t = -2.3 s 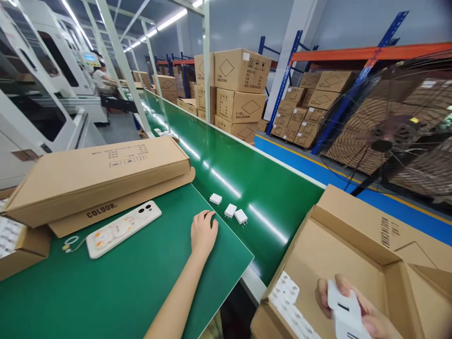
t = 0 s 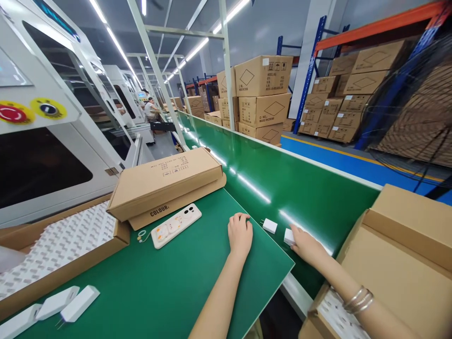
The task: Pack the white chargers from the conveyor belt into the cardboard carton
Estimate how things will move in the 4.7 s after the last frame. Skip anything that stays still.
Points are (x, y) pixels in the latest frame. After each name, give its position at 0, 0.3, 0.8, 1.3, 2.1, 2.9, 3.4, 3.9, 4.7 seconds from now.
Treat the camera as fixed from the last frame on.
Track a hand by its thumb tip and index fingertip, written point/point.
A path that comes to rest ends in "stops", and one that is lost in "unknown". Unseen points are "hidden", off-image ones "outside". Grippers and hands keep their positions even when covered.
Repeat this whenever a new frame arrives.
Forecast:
pair of white chargers: (290, 237) (310, 246) (404, 311) outside hidden hidden hidden hidden hidden
white charger: (270, 226) (270, 226) (270, 226) (270, 226) (321, 248) hidden hidden hidden hidden
left hand: (246, 223)/(251, 220) (245, 223)/(251, 220) (246, 223)/(251, 219) (246, 223)/(251, 219) (246, 222)/(251, 220) (246, 222)/(250, 219) (249, 223)/(251, 217) (274, 239)/(277, 227) (269, 294)/(279, 273)
right hand: (296, 245)/(287, 232) (313, 251)/(301, 241) outside/(379, 296) outside (318, 246)/(309, 233) unknown

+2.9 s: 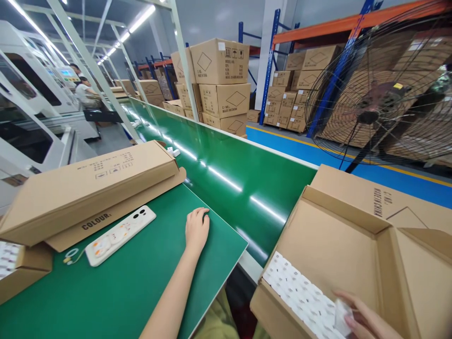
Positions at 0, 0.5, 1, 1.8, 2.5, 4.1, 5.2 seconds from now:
left hand: (205, 215)/(210, 211) (207, 215)/(210, 209) (231, 225)/(234, 214) (222, 277)/(232, 256) (233, 206)/(236, 207) (258, 222)/(257, 222) (257, 222)/(257, 225)

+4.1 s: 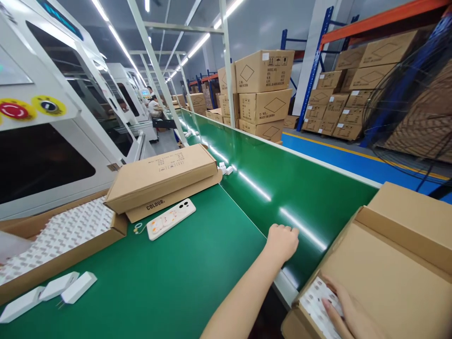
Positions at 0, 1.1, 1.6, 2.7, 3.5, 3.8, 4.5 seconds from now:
left hand: (294, 236)/(294, 237) (293, 236)/(292, 240) (294, 237)/(292, 240) (293, 236)/(293, 241) (293, 237)/(292, 241) (290, 235)/(290, 237) (284, 235)/(284, 237)

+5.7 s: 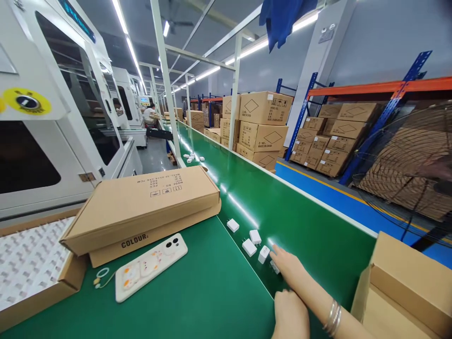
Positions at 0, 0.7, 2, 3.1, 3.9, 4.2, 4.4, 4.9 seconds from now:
pair of white chargers: (269, 260) (276, 266) hidden hidden hidden hidden hidden hidden
white charger: (249, 248) (249, 248) (292, 290) hidden hidden hidden hidden hidden
white charger: (255, 236) (255, 236) (255, 236) (255, 236) (337, 326) (334, 322) (332, 320) (312, 320)
left hand: (298, 303)/(303, 308) (303, 312)/(304, 299) (288, 294)/(290, 285) outside (316, 311)/(327, 313) (333, 328)/(337, 330) (316, 321)/(322, 309) (293, 311)/(307, 314)
right hand: (286, 265)/(273, 261) (267, 269)/(268, 259) outside outside unknown

